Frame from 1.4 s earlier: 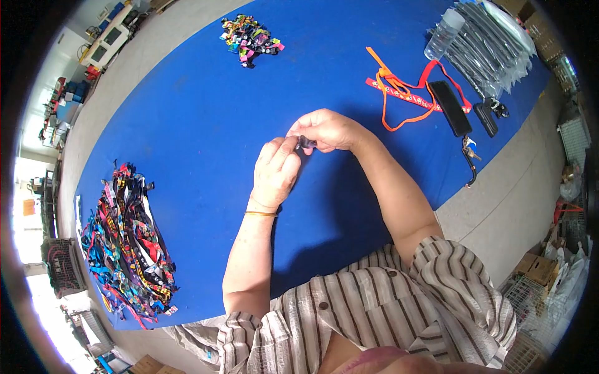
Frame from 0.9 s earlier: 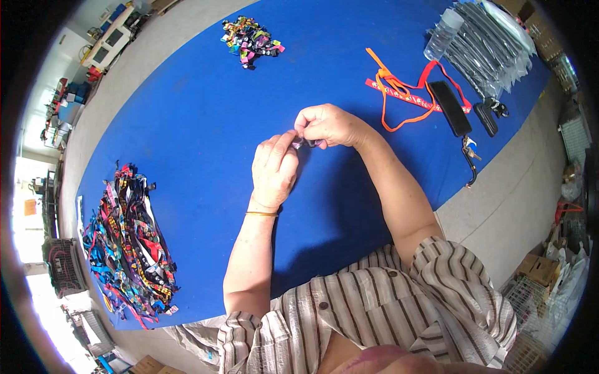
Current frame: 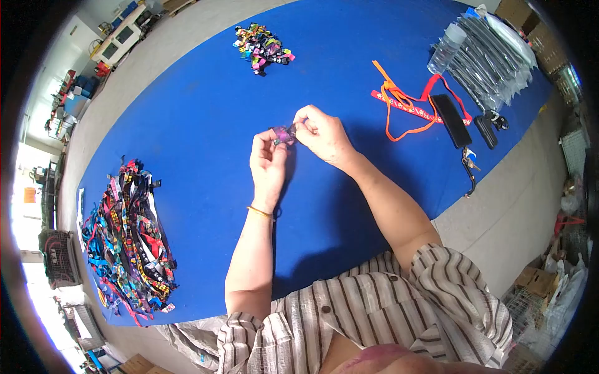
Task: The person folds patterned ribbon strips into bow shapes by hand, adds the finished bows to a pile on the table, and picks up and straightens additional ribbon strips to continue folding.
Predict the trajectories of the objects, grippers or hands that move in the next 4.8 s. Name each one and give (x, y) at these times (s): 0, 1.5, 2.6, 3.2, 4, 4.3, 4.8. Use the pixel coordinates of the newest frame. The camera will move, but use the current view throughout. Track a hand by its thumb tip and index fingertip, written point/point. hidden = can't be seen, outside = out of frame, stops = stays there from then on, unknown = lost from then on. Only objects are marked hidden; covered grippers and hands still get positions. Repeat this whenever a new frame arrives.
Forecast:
purple patterned ribbon: (284, 136) (281, 147) (283, 144) (295, 125) (283, 143) stops
left hand: (284, 142)/(280, 135) (288, 148)/(284, 144) (287, 145)/(282, 139) (257, 139)/(267, 139) (270, 134)/(281, 133) (283, 138)/(287, 134) (280, 139)/(285, 136)
right hand: (299, 127)/(300, 125) (293, 138)/(292, 136) (298, 133)/(297, 132) (301, 118)/(303, 114) (287, 134)/(289, 133) (289, 131)/(288, 133) (292, 136)/(289, 138)

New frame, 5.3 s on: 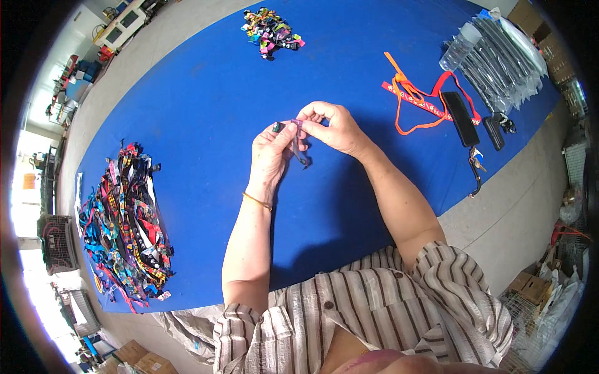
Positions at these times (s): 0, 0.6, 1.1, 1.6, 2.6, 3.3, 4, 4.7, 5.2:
purple patterned ribbon: (295, 130) (289, 122) (291, 119) (293, 121) (298, 121) (294, 124) (297, 116) (295, 124) (299, 125)
left hand: (291, 125)/(298, 124) (283, 121)/(287, 117) (284, 120)/(286, 116) (285, 124)/(288, 117) (273, 120)/(292, 116) (288, 124)/(291, 118) (294, 124)/(292, 115) (282, 129)/(289, 122) (292, 127)/(298, 127)
right hand: (303, 124)/(300, 124) (299, 116)/(303, 117) (294, 125)/(292, 131) (297, 124)/(295, 131) (301, 107)/(302, 110) (298, 112)/(299, 116) (296, 116)/(297, 117) (304, 107)/(300, 106) (299, 113)/(298, 113)

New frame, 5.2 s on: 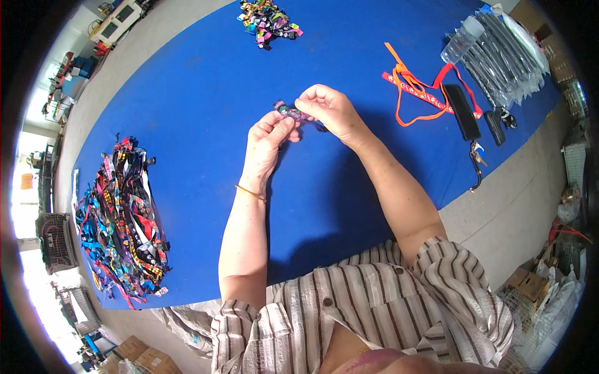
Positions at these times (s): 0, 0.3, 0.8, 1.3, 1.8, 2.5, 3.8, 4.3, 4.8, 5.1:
purple patterned ribbon: (297, 115) (309, 133) (309, 131) (306, 125) stops
left hand: (289, 117)/(296, 117) (300, 124)/(303, 129) (304, 125)/(302, 130) (283, 128)/(278, 135) (261, 100)/(261, 108) (195, 303)/(209, 291) (196, 280)/(199, 270) (217, 261)/(223, 251) (251, 262)/(259, 259) (256, 263)/(262, 265)
right hand: (297, 102)/(296, 102) (296, 113)/(296, 113) (295, 108)/(294, 110) (309, 116)/(313, 107) (330, 85)/(331, 87) (325, 89)/(326, 91) stops

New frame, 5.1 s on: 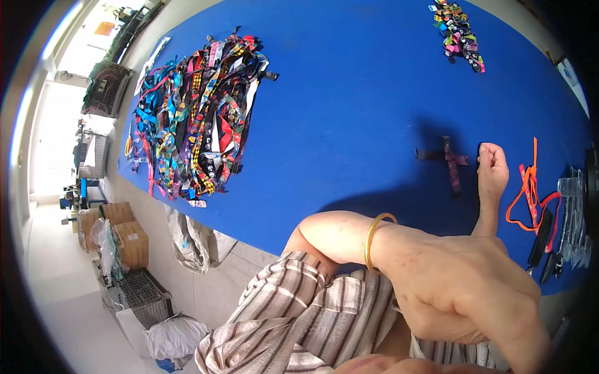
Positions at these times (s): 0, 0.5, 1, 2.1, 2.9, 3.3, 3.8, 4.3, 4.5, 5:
left hand: (486, 350)/(508, 361) (481, 332)/(486, 315) (481, 352)/(500, 363) (442, 177)/(456, 155) (437, 178)/(455, 156) (440, 176)/(456, 157) (442, 177)/(456, 157) (441, 178)/(455, 155) (440, 178)/(455, 156) (430, 167)/(446, 161)
right hand: (483, 146)/(482, 147) (484, 146)/(482, 147) (483, 145)/(481, 146) (465, 158)/(472, 149) (450, 142)/(452, 138) (473, 169)/(474, 156) (470, 162)/(472, 156) (471, 162)/(472, 152) (468, 164)/(472, 156) (465, 160)/(471, 160)

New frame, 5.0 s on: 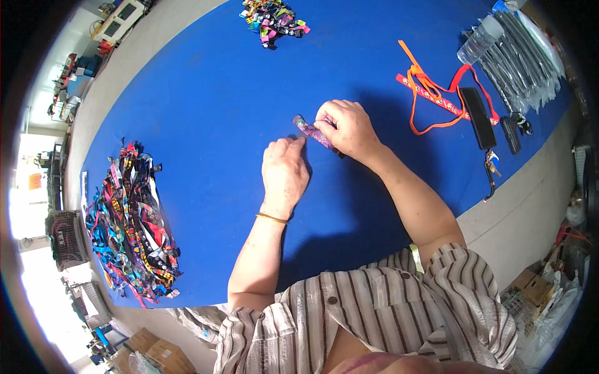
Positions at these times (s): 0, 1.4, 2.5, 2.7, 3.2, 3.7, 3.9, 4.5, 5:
purple patterned ribbon: (315, 134) (305, 150) (308, 147) (308, 148) (308, 135) (321, 111) (320, 103) (284, 46) (282, 33)
left hand: (293, 155)/(303, 139) (302, 150)/(300, 141) (304, 149)/(301, 143) (304, 149)/(301, 144) (296, 143)/(295, 140) (289, 139)/(285, 131) (292, 139)/(289, 132) stops
right hand: (320, 123)/(326, 119) (310, 150)/(313, 141) (317, 141)/(317, 139) (315, 141)/(318, 138) (320, 130)/(322, 129) (335, 109)/(340, 108) (334, 102)/(336, 101) (291, 38)/(295, 35) (290, 27)/(293, 26)

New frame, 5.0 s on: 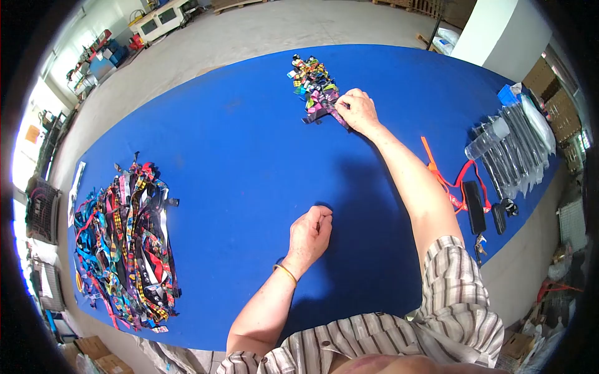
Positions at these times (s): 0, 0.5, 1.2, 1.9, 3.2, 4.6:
left hand: (328, 216)/(327, 214) (329, 216)/(328, 214) (329, 216)/(329, 214) (329, 217)/(328, 215) (381, 279)/(402, 262) (163, 233)/(159, 235)
right hand: (338, 107)/(340, 105) (337, 107)/(338, 106) (337, 105)/(342, 94) (325, 180)/(322, 175) (315, 187)/(311, 176) (327, 178)/(321, 170)

